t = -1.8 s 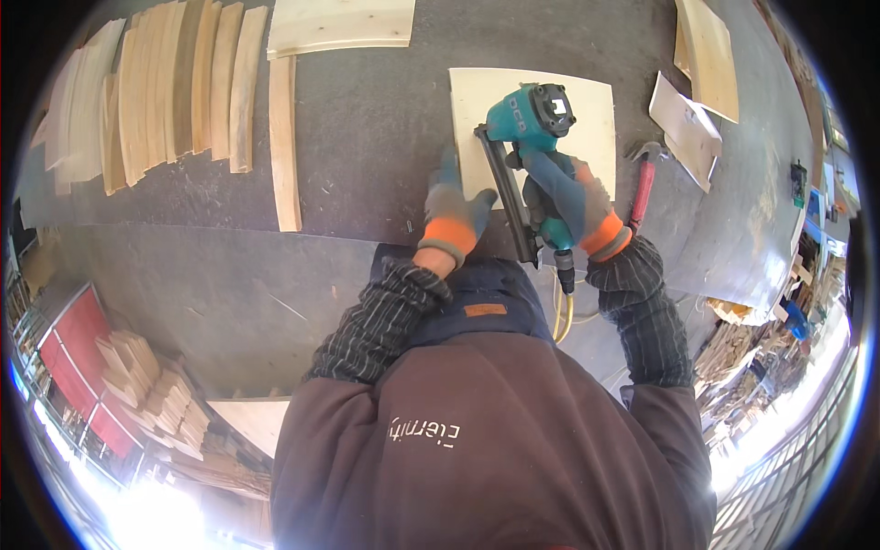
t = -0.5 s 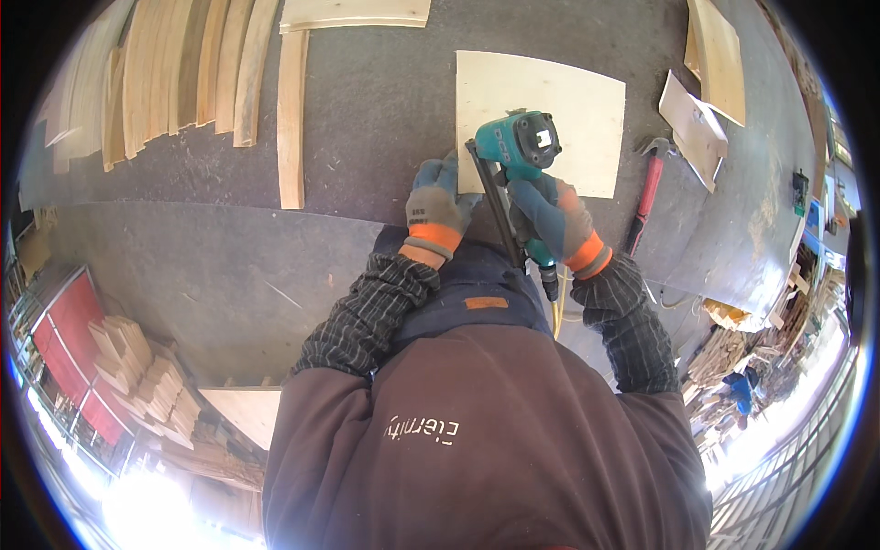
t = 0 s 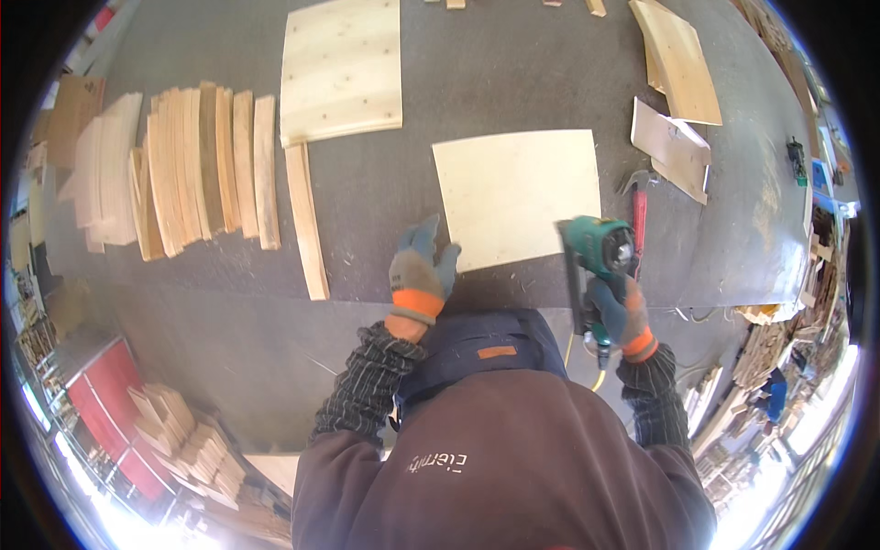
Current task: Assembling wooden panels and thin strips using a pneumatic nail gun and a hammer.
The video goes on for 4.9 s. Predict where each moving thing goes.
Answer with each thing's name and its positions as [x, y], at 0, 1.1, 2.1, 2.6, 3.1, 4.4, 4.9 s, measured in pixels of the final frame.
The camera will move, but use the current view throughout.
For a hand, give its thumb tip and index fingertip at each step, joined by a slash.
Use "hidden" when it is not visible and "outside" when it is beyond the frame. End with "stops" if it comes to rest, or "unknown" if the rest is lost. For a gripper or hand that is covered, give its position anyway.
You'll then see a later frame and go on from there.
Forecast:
teal pneumatic nail gun: [594, 268] [658, 256] [663, 250] stops
plain pale plywood panel: [520, 197] [520, 197] [496, 196] [524, 253] [532, 269] [510, 268] [492, 264]
short wooden strip: hidden [509, 79] [602, 196] [608, 246] [619, 265] [593, 279] [575, 266]
left hand: [459, 246]/[440, 216] [486, 110]/[507, 124] [586, 149]/[566, 132] [619, 199]/[605, 200] [631, 224]/[619, 226] [612, 236]/[591, 227] [590, 223]/[570, 218]
right hand: [596, 285]/[588, 282] [654, 269]/[662, 256] [605, 218]/[599, 209] [615, 281]/[610, 262] [626, 263]/[619, 246] [600, 293]/[583, 280] [575, 307]/[564, 289]

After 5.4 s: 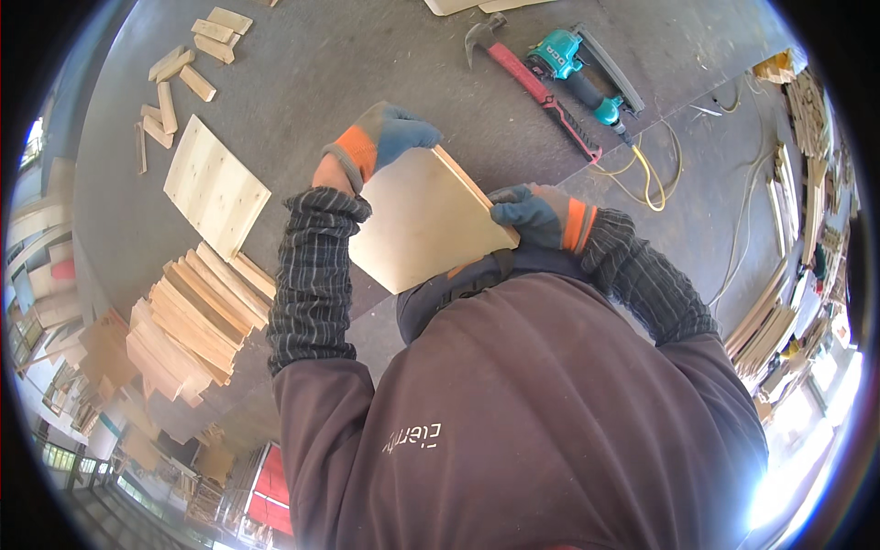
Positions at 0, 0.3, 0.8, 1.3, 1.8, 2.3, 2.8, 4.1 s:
teal pneumatic nail gun: [582, 76] [582, 76] [582, 76] [582, 76] [588, 77] [516, 161] [493, 139] [499, 149]
plain pale plywood panel: [424, 220] [429, 221] [418, 216] [415, 215] [410, 191] [417, 183] [420, 177] [430, 176]
left hand: [432, 139]/[429, 141] [437, 137]/[432, 143] [438, 148]/[433, 150] [418, 152]/[418, 137] [405, 120]/[390, 113] [410, 117]/[398, 111] [409, 120]/[396, 108] [415, 119]/[404, 110]
right hand: [495, 213]/[474, 214] [497, 213]/[478, 218] [491, 227]/[482, 210] [562, 121]/[571, 85] [584, 103]/[579, 87] [529, 189]/[524, 175] [510, 168]/[504, 157] [509, 175]/[503, 160]

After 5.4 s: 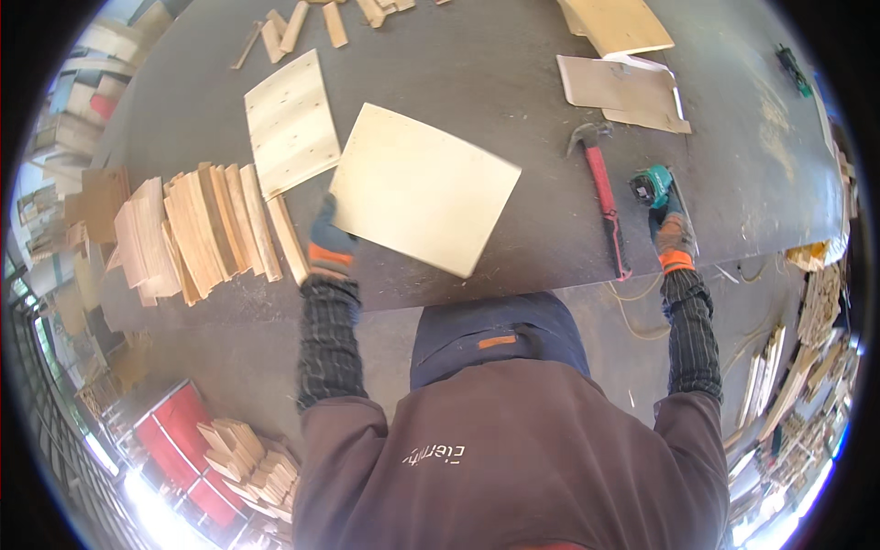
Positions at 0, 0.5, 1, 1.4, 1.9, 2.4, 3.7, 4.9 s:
plain pale plywood panel: [424, 186] [449, 155] [454, 152] [454, 152] [451, 149] [462, 146] [443, 158] [438, 159]
long wooden strip: [287, 239] [287, 239] [290, 245] [291, 262] [296, 252] stops
long wooden strip: [242, 221] [242, 221] [242, 221] [242, 221] [242, 221] [247, 219] [454, 224] hidden
left hand: [331, 196]/[350, 189] [397, 214]/[405, 215] [318, 280]/[300, 284] [327, 282]/[320, 284] [281, 269]/[264, 273] [276, 256]/[266, 264] [392, 251]/[390, 243] [389, 229]/[375, 224]
right hand: [662, 210]/[666, 191] [667, 210]/[668, 208] [671, 209]/[671, 206] [613, 196]/[629, 164] [539, 174]/[554, 149] [543, 169]/[552, 150] [528, 172]/[537, 169] [533, 198]/[533, 189]

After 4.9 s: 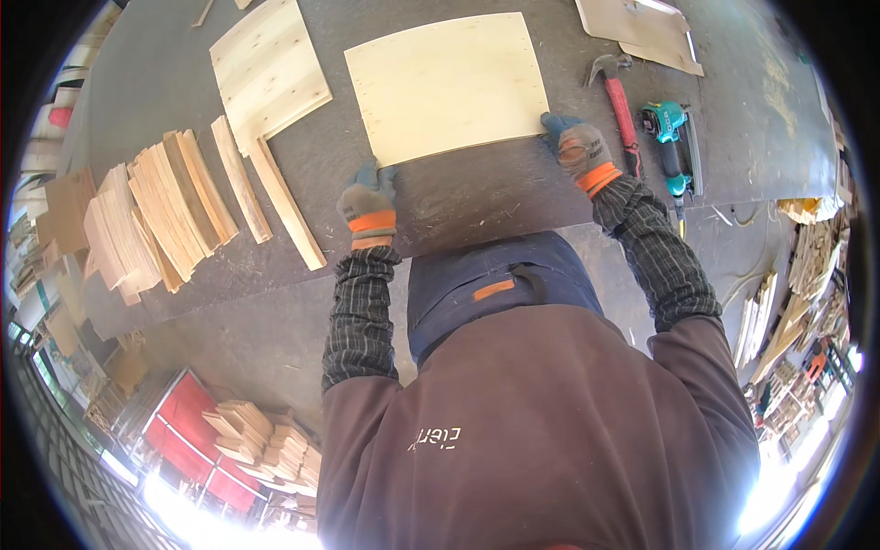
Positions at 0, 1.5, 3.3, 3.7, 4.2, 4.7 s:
long wooden strip: hidden [341, 240] [165, 228] stops
long darker wooden strip: hidden hidden [216, 208] [217, 205] [416, 177] [461, 161]
left hand: [393, 167]/[376, 163] [325, 264]/[319, 251] [259, 229]/[238, 244] [265, 244]/[247, 251] [374, 227]/[355, 207] [397, 194]/[380, 172]
right hand: [552, 129]/[550, 121] [456, 174]/[445, 150] [510, 182]/[503, 169] [515, 185]/[509, 170] [540, 169]/[551, 130] [550, 165]/[570, 129]

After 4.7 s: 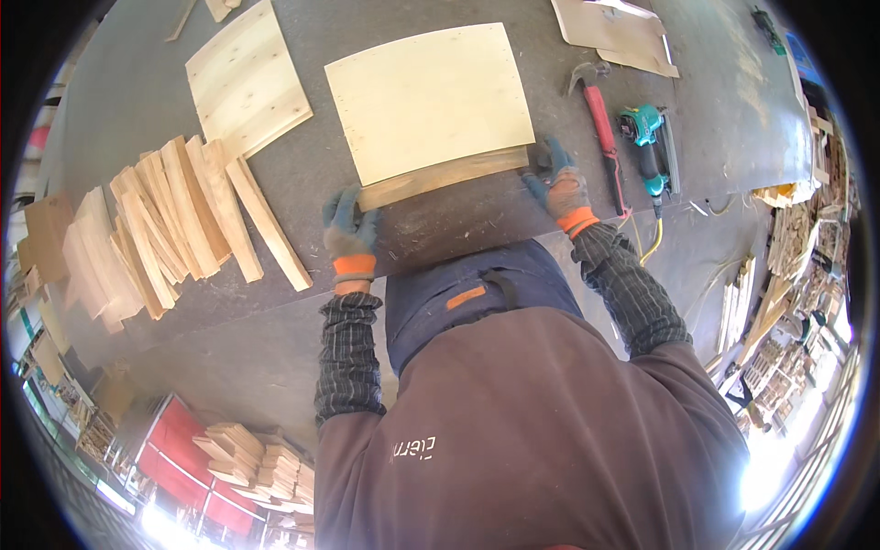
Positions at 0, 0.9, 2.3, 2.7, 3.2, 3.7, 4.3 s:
long darker wooden strip: [444, 176] hidden [232, 207] [239, 207] stops
long wooden strip: hidden hidden [159, 252] [159, 252] [159, 252] [152, 248] [173, 222]
left hand: [379, 211]/[361, 190] [364, 183]/[349, 176] [261, 260]/[235, 265] [270, 256]/[247, 255] [227, 247]/[206, 257] [210, 247]/[194, 255] [232, 247]/[205, 245]
right hand: [530, 174]/[548, 137] [527, 144]/[531, 135] [469, 203]/[453, 179] [478, 200]/[464, 179] [489, 199]/[476, 182] [499, 200]/[491, 182] [491, 179]/[486, 142]

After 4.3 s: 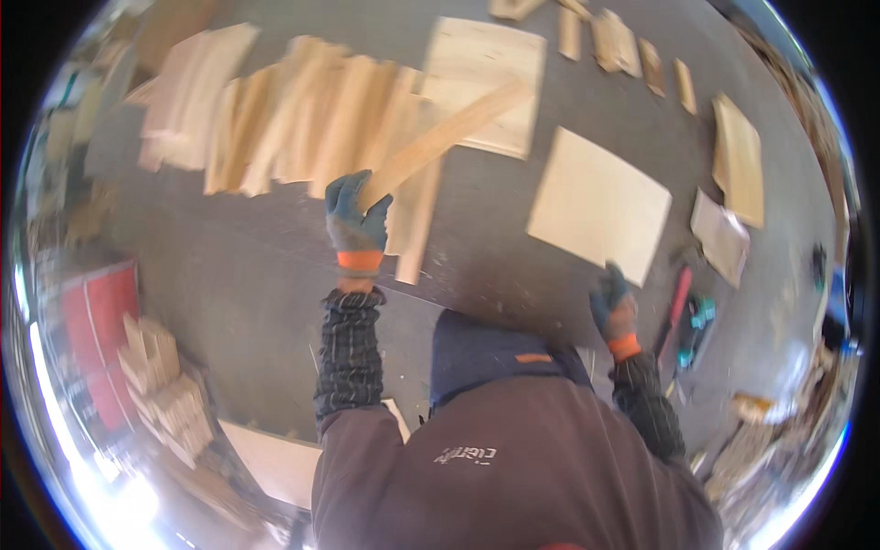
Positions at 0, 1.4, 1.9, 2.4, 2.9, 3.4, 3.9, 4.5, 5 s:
teal pneumatic nail gun: [694, 327] [694, 327] [694, 327] [694, 327] [694, 327] [694, 327] [690, 318] [656, 306] [655, 307]
left hand: [385, 198]/[368, 176] [525, 226]/[516, 211] [521, 223]/[514, 208] [523, 223]/[531, 209] [527, 226]/[530, 209] [601, 266]/[623, 240] stops
right hand: [599, 292]/[614, 265] [626, 274]/[629, 273] [630, 282]/[629, 282] [627, 279]/[627, 278] [623, 265]/[629, 274] [619, 271]/[625, 280] [677, 329]/[700, 317] [648, 323]/[646, 312] [645, 322]/[643, 312]

